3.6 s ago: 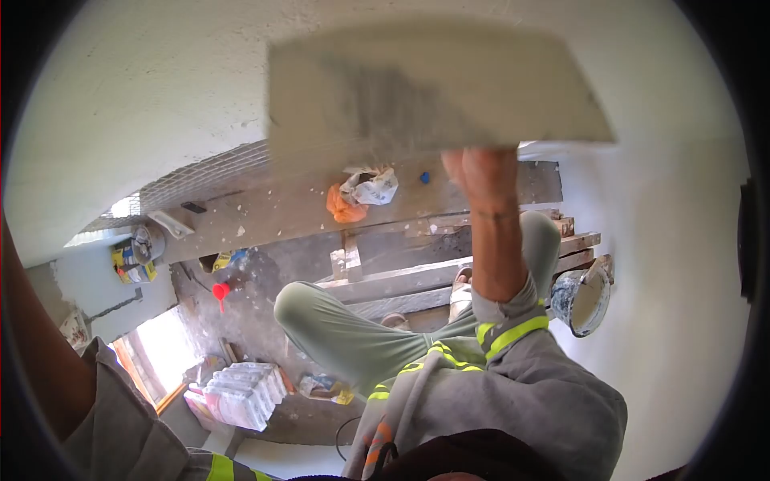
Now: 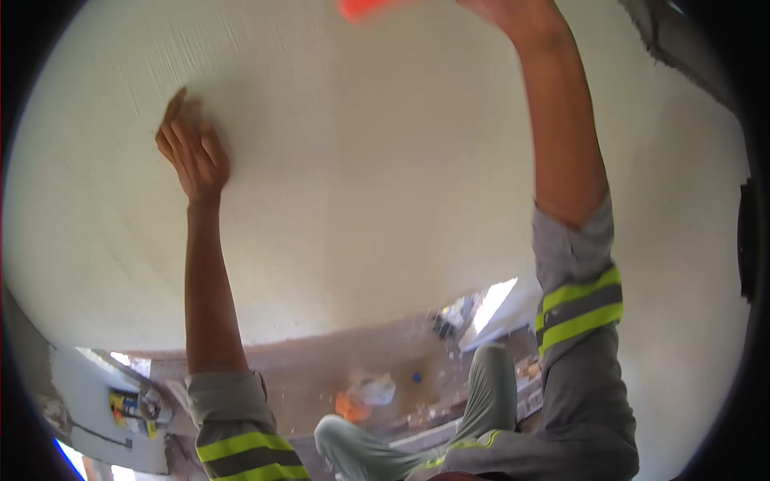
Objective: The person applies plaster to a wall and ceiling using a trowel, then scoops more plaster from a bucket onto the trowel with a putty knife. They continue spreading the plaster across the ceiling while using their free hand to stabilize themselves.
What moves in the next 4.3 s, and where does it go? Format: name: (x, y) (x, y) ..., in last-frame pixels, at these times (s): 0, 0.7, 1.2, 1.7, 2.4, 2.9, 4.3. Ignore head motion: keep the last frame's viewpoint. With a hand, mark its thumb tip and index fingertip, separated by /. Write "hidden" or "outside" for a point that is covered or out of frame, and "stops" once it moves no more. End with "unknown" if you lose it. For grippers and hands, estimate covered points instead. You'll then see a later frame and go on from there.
steel plastering trowel with red handle: (367, 6) (407, 12) outside outside outside (513, 83) (493, 125)
left hand: (203, 120)/(196, 95) (206, 117)/(198, 95) (212, 114)/(201, 92) (218, 112)/(204, 91) (227, 110)/(210, 89) (228, 106)/(208, 87) (229, 101)/(209, 83)
right hand: outside (411, 26)/(437, 14) outside outside/(548, 5) (475, 1)/(493, 9) (519, 98)/(519, 84) (499, 119)/(509, 102)

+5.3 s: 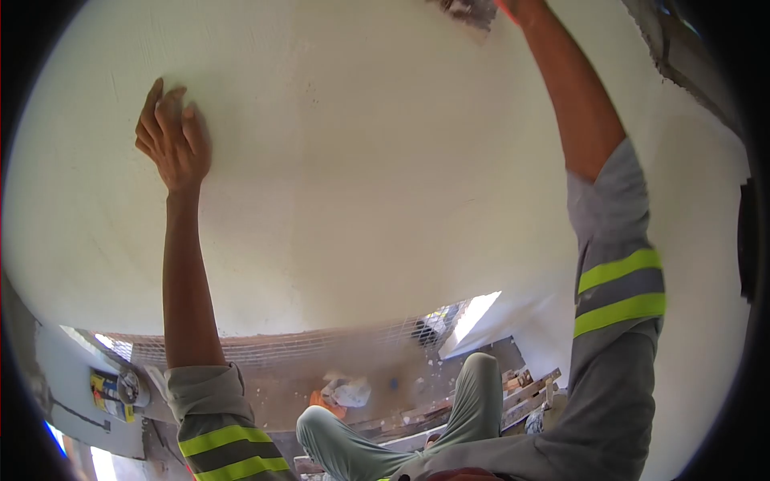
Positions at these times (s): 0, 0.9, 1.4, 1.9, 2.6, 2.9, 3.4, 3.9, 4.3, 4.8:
steel plastering trowel with red handle: (472, 11) (590, 47) (464, 122) (528, 176) (445, 293) (554, 111) (545, 88) (509, 56) (595, 48) (434, 273)
left hand: (188, 107)/(181, 83) (195, 105)/(185, 81) (202, 109)/(191, 82) (205, 111)/(191, 85) (201, 114)/(183, 88) (201, 109)/(181, 86) (202, 105)/(182, 86) (207, 102)/(186, 83) (211, 102)/(188, 82) (206, 106)/(185, 85)
right hand: outside (587, 13)/(597, 23) (481, 132)/(491, 113) (536, 193)/(547, 194) (447, 306)/(450, 299) (564, 126)/(580, 119) (555, 94)/(565, 86) (518, 66)/(531, 66) (598, 43)/(595, 50) (438, 280)/(446, 272)

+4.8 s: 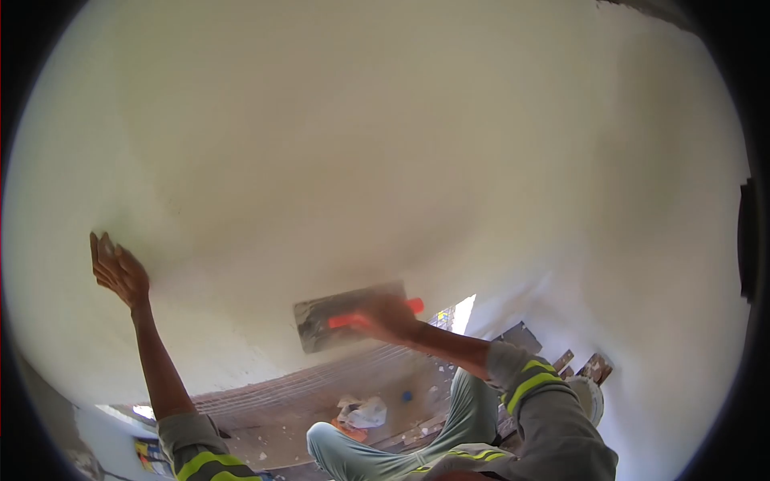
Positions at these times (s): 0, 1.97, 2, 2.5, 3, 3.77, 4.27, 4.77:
steel plastering trowel with red handle: (351, 316) (445, 321) (443, 323) (442, 238) (242, 74) (369, 356) (265, 274) (319, 384)
right hand: (356, 322)/(364, 312) (441, 326)/(437, 313) (439, 329)/(435, 317) (444, 245)/(434, 248) outside (365, 354)/(362, 353) (269, 272)/(263, 272) (314, 383)/(313, 378)

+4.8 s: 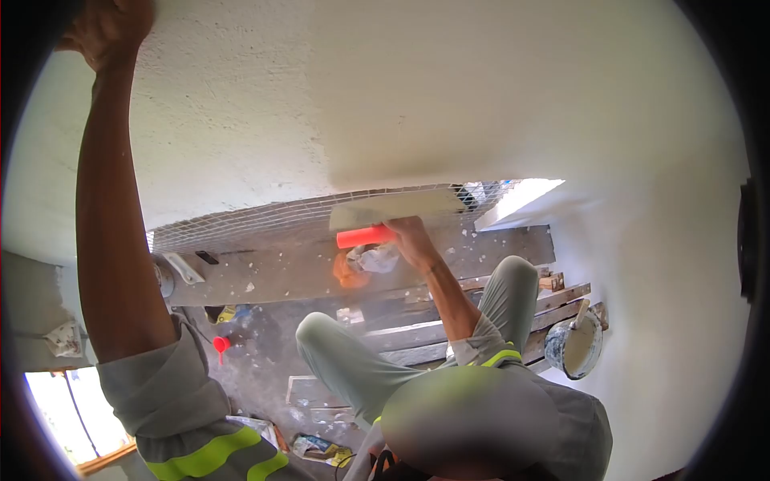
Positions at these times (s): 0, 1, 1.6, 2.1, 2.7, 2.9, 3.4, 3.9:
steel plastering trowel with red handle: (391, 219) hidden (424, 117) (385, 222) (511, 193) (602, 175) (524, 237) (542, 239)

